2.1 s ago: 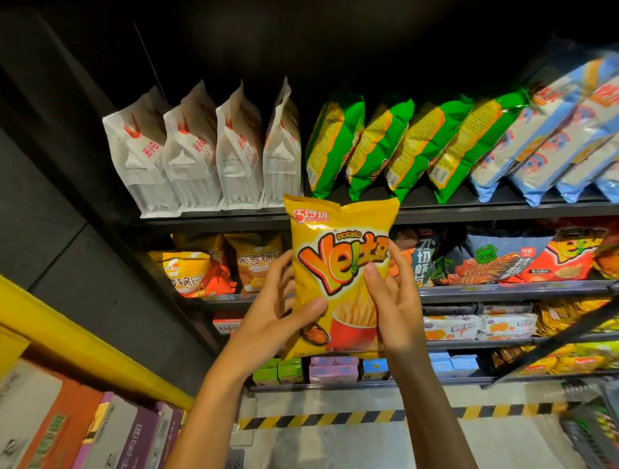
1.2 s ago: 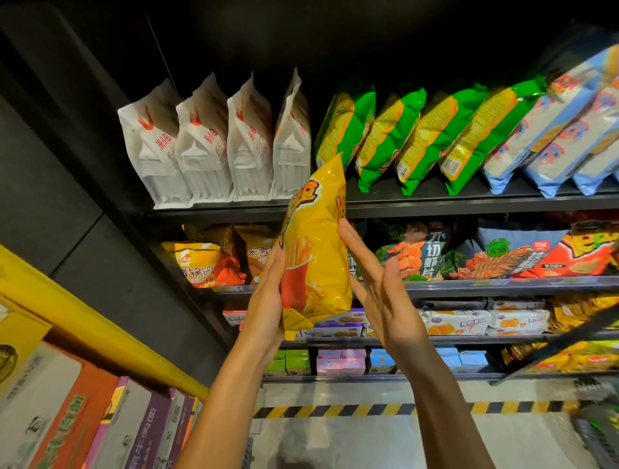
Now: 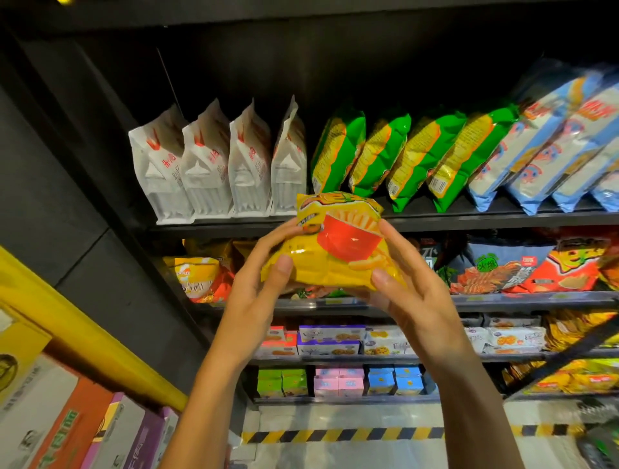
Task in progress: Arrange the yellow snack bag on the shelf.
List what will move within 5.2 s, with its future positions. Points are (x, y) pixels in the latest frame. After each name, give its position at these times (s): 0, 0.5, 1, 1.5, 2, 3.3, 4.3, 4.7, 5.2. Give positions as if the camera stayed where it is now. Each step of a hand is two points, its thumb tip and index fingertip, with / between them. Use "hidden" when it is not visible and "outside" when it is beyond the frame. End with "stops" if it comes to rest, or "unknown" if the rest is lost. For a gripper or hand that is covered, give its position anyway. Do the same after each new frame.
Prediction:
yellow potato snack bag: (336, 244) (328, 83) outside outside outside outside stops
yellow potato snack bag: hidden outside outside outside outside outside (114, 139) (150, 249) (140, 299)
left hand: (291, 254)/(299, 229) (306, 120)/(270, 81) outside outside outside (116, 21)/(119, 10) (150, 209)/(163, 195) (131, 283)/(176, 250) (104, 287)/(144, 257)
right hand: (371, 277)/(378, 225) (359, 173)/(399, 50) outside outside outside outside (165, 247)/(168, 173) (192, 223)/(232, 175) (177, 268)/(181, 256)

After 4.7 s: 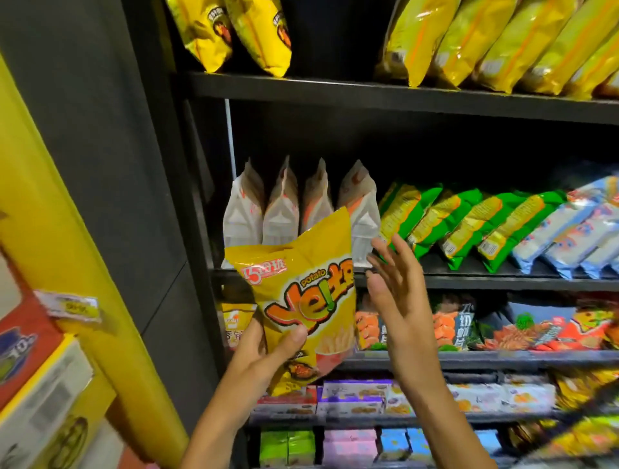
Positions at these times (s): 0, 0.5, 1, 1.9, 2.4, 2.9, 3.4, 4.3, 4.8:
yellow potato snack bag: (302, 300) (281, 354) (297, 374) (302, 398) (318, 399) (316, 351) (335, 352) (304, 344) (296, 339)
left hand: (313, 337)/(297, 299) (273, 340)/(264, 305) (286, 351)/(277, 323) (282, 352)/(283, 341) (287, 351)/(297, 337) (254, 313)/(262, 293) (274, 347)/(291, 322) (278, 352)/(263, 321) (260, 353)/(251, 319)
right hand: (372, 279)/(392, 234) (319, 319)/(309, 307) (315, 345)/(317, 330) (318, 363)/(311, 360) (362, 330)/(334, 330) (343, 343)/(331, 329) (360, 345)/(339, 354) (358, 334)/(338, 322) (330, 372)/(327, 323)

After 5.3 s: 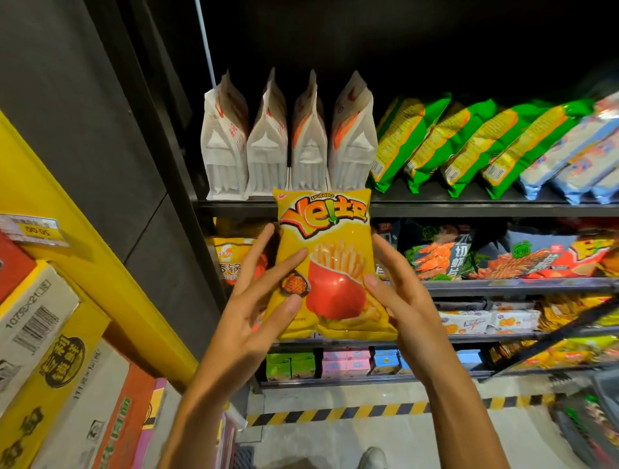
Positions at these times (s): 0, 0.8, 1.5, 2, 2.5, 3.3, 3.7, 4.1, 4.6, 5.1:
yellow potato snack bag: (327, 266) (358, 304) (344, 304) (326, 257) (326, 95) outside outside outside outside outside
left hand: (302, 293)/(307, 251) (342, 345)/(337, 272) (289, 280)/(324, 265) (314, 304)/(317, 245) (276, 148)/(248, 75) outside outside outside outside outside
right hand: (366, 279)/(368, 235) (389, 286)/(382, 293) (402, 280)/(378, 320) (376, 252)/(364, 222) (380, 159)/(401, 89) outside outside outside outside outside

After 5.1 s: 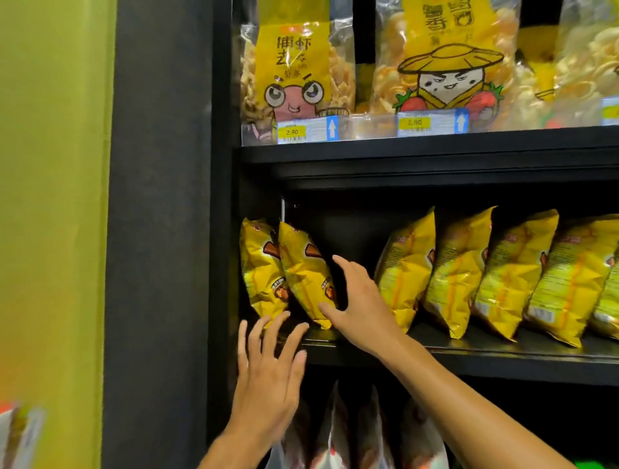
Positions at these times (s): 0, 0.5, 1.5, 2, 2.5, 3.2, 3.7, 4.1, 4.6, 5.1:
yellow potato snack bag: (308, 274) (307, 265) outside outside outside outside hidden hidden hidden outside
left hand: (297, 349)/(303, 327) (297, 358)/(296, 337) outside outside outside outside unknown
right hand: (316, 301)/(334, 251) (321, 299)/(332, 242) outside outside outside outside unknown

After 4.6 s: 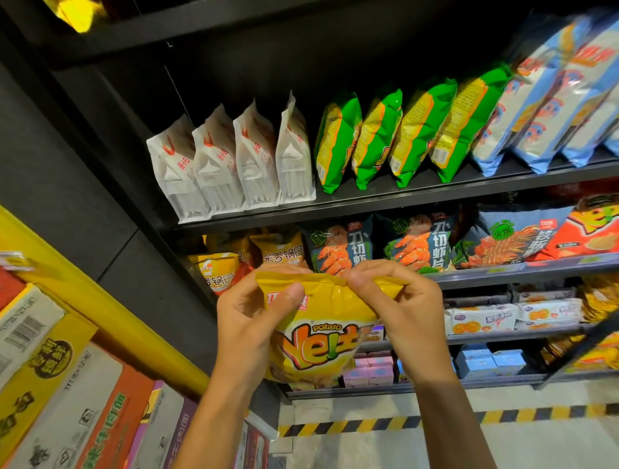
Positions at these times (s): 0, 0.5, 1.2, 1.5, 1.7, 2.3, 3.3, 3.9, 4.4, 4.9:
yellow potato snack bag: (321, 324) (295, 306) (340, 292) (332, 265) (296, 266) (313, 259) (302, 290) (292, 301) (258, 257) (145, 86)
left hand: (299, 285)/(301, 276) (252, 265)/(253, 267) (293, 285)/(304, 249) (309, 291)/(288, 244) (263, 278)/(270, 261) (287, 288)/(266, 240) (280, 325)/(282, 262) (255, 294)/(276, 271) (217, 276)/(244, 234) (95, 146)/(80, 62)
right hand: (354, 274)/(350, 281) (320, 314)/(325, 272) (370, 273)/(364, 265) (355, 278)/(375, 245) (384, 268)/(342, 258) (341, 302)/(348, 250) (337, 286)/(336, 261) (346, 283)/(326, 269) (339, 241)/(304, 228) (227, 136)/(239, 65)

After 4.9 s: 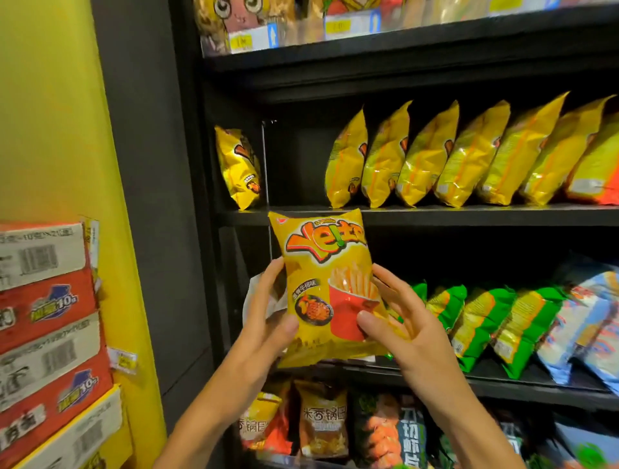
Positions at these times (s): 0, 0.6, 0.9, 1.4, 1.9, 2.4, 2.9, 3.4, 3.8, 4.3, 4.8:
yellow potato snack bag: (327, 285) (279, 162) (278, 137) (305, 153) (309, 157) (305, 174) stops
yellow potato snack bag: (239, 167) (239, 167) (239, 167) (239, 167) (239, 167) (239, 167) (235, 165) (252, 152) (287, 156) (328, 304) (392, 445)
left hand: (302, 325)/(284, 258) (287, 182)/(270, 165) (297, 162)/(259, 139) (318, 178)/(287, 156) (320, 184)/(290, 155) (247, 176)/(235, 134) (215, 189)/(194, 148) (213, 189)/(193, 150) (277, 204)/(261, 165) (334, 325)/(317, 299) outside/(366, 414)
right hand: (358, 318)/(371, 271) (315, 194)/(336, 151) (324, 177)/(345, 133) (321, 183)/(340, 137) (324, 186)/(338, 144) (311, 179)/(312, 146) (220, 178)/(253, 151) (244, 167)/(270, 132) (282, 211)/(317, 151) (354, 357)/(376, 306) (421, 418)/(416, 390)

